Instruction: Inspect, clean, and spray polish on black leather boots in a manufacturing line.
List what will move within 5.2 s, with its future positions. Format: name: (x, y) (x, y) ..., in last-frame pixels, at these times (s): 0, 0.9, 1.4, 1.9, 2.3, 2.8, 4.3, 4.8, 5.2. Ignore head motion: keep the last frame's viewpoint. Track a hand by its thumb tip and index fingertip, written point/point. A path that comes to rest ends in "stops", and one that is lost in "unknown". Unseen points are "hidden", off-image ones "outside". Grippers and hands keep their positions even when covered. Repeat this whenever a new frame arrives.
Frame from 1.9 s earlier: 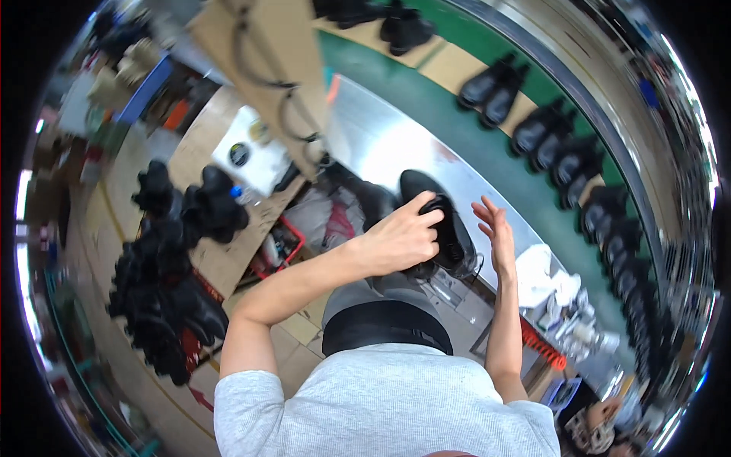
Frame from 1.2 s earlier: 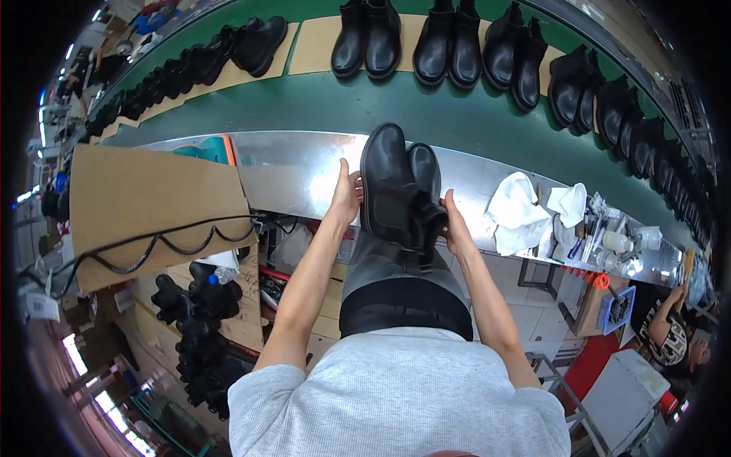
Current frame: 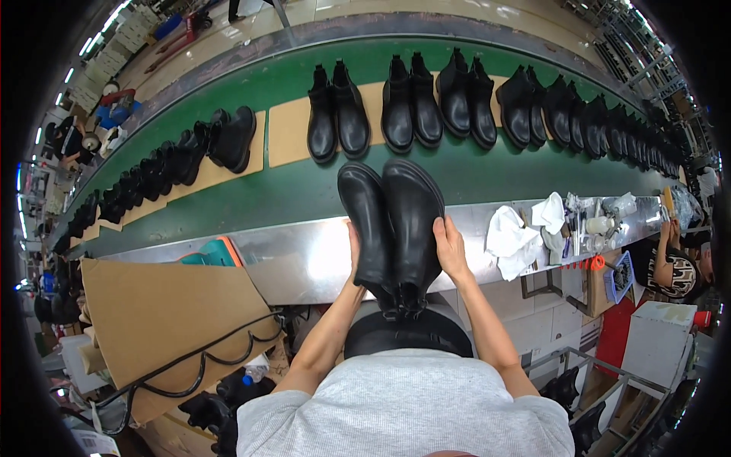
black leather ankle boot: (367, 234) (375, 233) (392, 216) (388, 221) (376, 164) (372, 165) (404, 181) (419, 223) (417, 228)
black leather ankle boot: (413, 232) (451, 219) (436, 202) (441, 207) (416, 155) (411, 155) (467, 238) stops
left hand: (352, 223)/(381, 215) (394, 222)/(408, 221) (356, 204)/(373, 204) (346, 186)/(367, 190) (355, 182)/(372, 191) (350, 186)/(370, 200) (394, 187)/(415, 188) (404, 208)/(424, 209) (400, 216)/(421, 218)
right hand: (434, 221)/(433, 223) (461, 188)/(436, 202) (450, 187)/(442, 198) (454, 190)/(450, 197) (443, 165)/(432, 175) (438, 168)/(430, 180) (492, 206)/(491, 189) (455, 175)/(452, 160) (451, 172)/(445, 164)

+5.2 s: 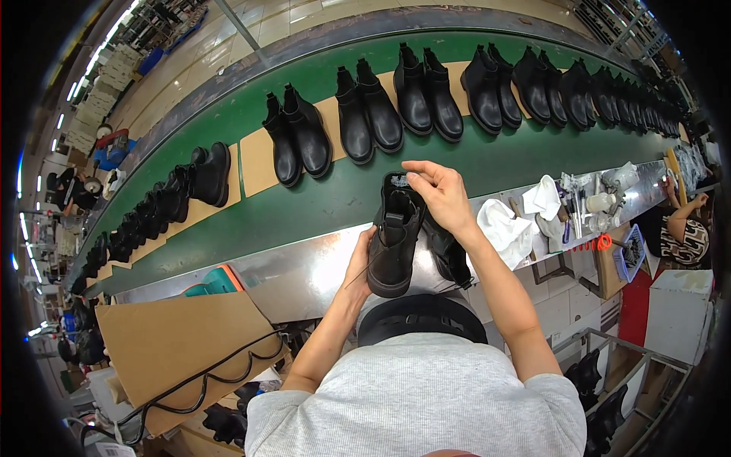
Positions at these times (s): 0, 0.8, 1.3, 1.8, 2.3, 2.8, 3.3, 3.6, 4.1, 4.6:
black leather ankle boot: (393, 238) (413, 227) (395, 197) (390, 197) (391, 192) (387, 203) (412, 202) (415, 203) (410, 203) (421, 199)
large white cloth: (506, 233) (506, 233) (510, 231) (505, 228) (593, 263) (561, 260) (547, 240) (456, 246) (438, 244) (458, 241)
left hand: (372, 228)/(394, 228) (423, 272)/(393, 227) (415, 238)/(370, 208) (398, 236)/(356, 207) (379, 224)/(362, 191) (400, 235)/(361, 210) (428, 235)/(387, 207) (432, 238)/(392, 209) (427, 236)/(389, 206) (442, 235)/(407, 203)
right hand: (412, 178)/(408, 169) (452, 180)/(448, 175) (478, 220)/(490, 216) (523, 246)/(525, 233) (610, 239)/(607, 243) (576, 249)/(583, 236) (538, 220)/(533, 182) (427, 221)/(420, 193) (418, 218)/(415, 189) (435, 211)/(436, 185)

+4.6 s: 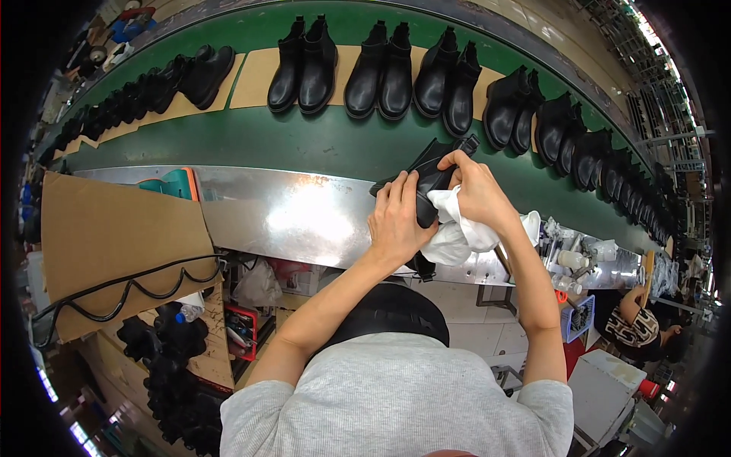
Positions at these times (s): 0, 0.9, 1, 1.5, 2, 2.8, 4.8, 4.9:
black leather ankle boot: (427, 177) (429, 171) (430, 169) (431, 173) (432, 174) (404, 164) (444, 173) (442, 173)
large white cloth: (456, 232) (449, 223) (448, 220) (452, 224) (468, 224) (430, 219) (465, 228) (467, 229)
left hand: (431, 220)/(413, 174) (427, 211)/(410, 162) (427, 209)/(409, 162) (428, 213)/(412, 166) (441, 220)/(420, 172) (405, 204)/(381, 159) (442, 218)/(426, 171) (443, 221)/(427, 174)
right hand: (438, 194)/(448, 170) (435, 188)/(441, 162) (433, 185)/(441, 161) (440, 187)/(445, 164) (454, 181)/(452, 163) (414, 184)/(409, 152) (453, 185)/(457, 169) (455, 185)/(459, 169)

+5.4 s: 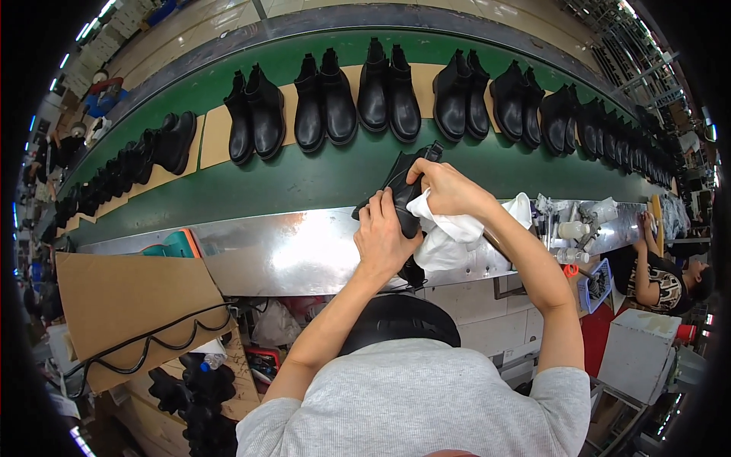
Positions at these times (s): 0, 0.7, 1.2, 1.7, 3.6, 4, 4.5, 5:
black leather ankle boot: (402, 187) (403, 186) (384, 175) (364, 180) (368, 187) (387, 191) (376, 178) (381, 179)
large white cloth: (443, 233) (435, 236) (455, 230) (470, 227) stops
small white cloth: (517, 210) (517, 210) (517, 210) (503, 213) (533, 232) (423, 232) (421, 237) (404, 232)
left hand: (415, 233)/(387, 191) (407, 226)/(379, 185) (389, 213)/(355, 178) (368, 210)/(329, 183) (393, 229)/(348, 193) (402, 238)/(365, 199) (382, 231)/(368, 181) (384, 232)/(351, 178)
right hand: (425, 198)/(418, 183) (408, 204)/(405, 181) (461, 199)/(461, 184) (511, 203)/(512, 201) (533, 218)/(534, 203) (404, 214)/(405, 195) (399, 209)/(402, 197) (390, 203)/(401, 186)

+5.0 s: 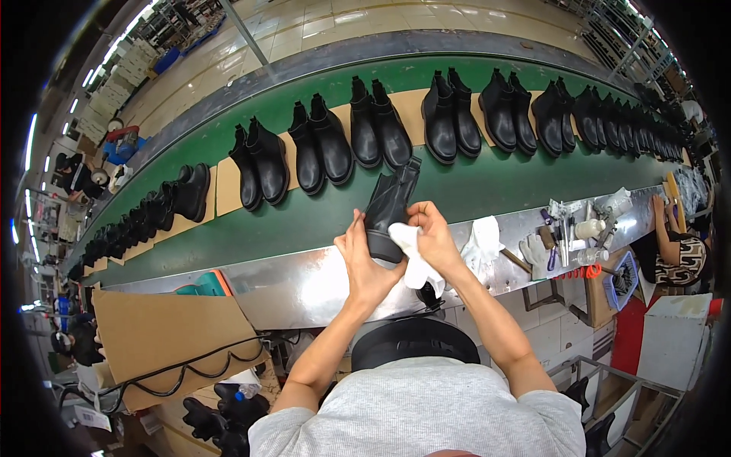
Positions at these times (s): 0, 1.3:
black leather ankle boot: (388, 211) (364, 220)
small white cloth: (415, 258) (410, 213)
left hand: (398, 260)/(360, 213) (372, 267)/(329, 218)
right hand: (401, 232)/(410, 215) (417, 192)/(410, 181)

